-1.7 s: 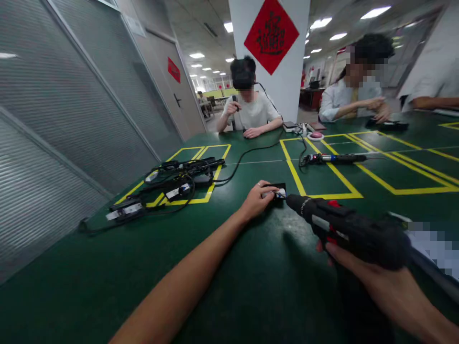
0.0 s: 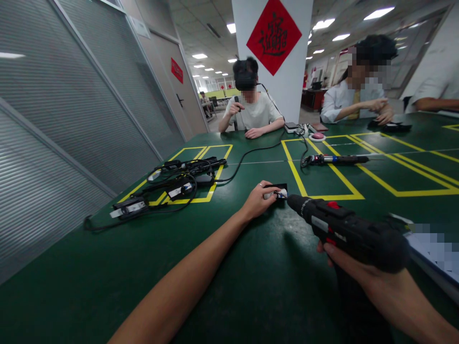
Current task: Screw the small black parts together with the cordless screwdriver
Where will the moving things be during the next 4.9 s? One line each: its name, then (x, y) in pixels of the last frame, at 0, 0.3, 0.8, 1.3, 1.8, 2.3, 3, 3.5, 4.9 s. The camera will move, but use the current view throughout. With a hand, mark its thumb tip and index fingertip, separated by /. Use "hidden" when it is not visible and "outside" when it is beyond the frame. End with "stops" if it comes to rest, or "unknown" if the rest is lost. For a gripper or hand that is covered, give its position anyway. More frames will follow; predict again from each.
black and red cordless screwdriver: (351, 236) (351, 236) (351, 235) (351, 235) (351, 234) (351, 234) (352, 235) (352, 235) (356, 226)
left hand: (276, 195)/(281, 190) (276, 195)/(281, 191) (276, 196)/(281, 191) (276, 195)/(281, 191) (275, 195)/(281, 191) (276, 194)/(281, 191) (275, 195)/(280, 190) (275, 194)/(281, 192) outside
right hand: (324, 241)/(324, 223) (327, 242)/(324, 225) (327, 242)/(323, 226) (326, 241)/(324, 230) (327, 241)/(323, 223) (326, 241)/(325, 231) (330, 243)/(326, 235) (330, 242)/(328, 229) (338, 229)/(327, 236)

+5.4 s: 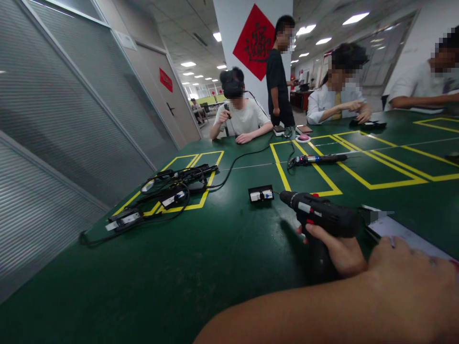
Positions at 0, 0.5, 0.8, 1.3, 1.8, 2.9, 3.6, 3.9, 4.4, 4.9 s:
black and red cordless screwdriver: (323, 218) (324, 221) (325, 223) (319, 231) (318, 229) (316, 228) (316, 227) (315, 226) (311, 228) (309, 230)
left hand: outside/(436, 289) (300, 244)/(303, 231) (264, 208)/(261, 187) (254, 200)/(261, 188) (261, 205)/(265, 192) (259, 191)/(262, 187) (263, 195)/(265, 192) stops

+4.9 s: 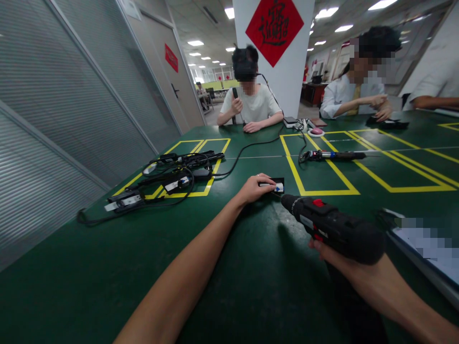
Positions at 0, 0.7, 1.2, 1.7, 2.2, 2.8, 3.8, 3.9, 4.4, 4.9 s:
black and red cordless screwdriver: (336, 231) (338, 225) (342, 224) (342, 224) (342, 224) (343, 224) (332, 231) (335, 228) (339, 225) (346, 218)
right hand: (315, 238)/(317, 213) (317, 238)/(313, 237) (323, 235)/(323, 247) (323, 234)/(320, 241) (323, 232)/(318, 235) (324, 234)/(322, 243) (311, 237)/(307, 249) (312, 236)/(310, 252) (318, 233)/(315, 244) (327, 227)/(322, 239)

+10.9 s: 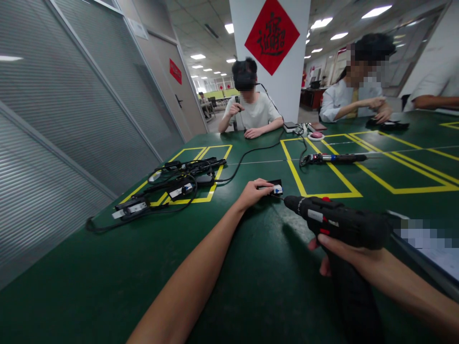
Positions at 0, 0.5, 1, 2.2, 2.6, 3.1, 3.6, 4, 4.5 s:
right hand: (319, 234)/(314, 247) (323, 245)/(321, 256) (319, 237)/(322, 267) (321, 236)/(322, 262) (320, 237)/(327, 259) (321, 246)/(315, 250) (326, 243)/(316, 245) (326, 242)/(322, 254) (326, 241)/(325, 258)

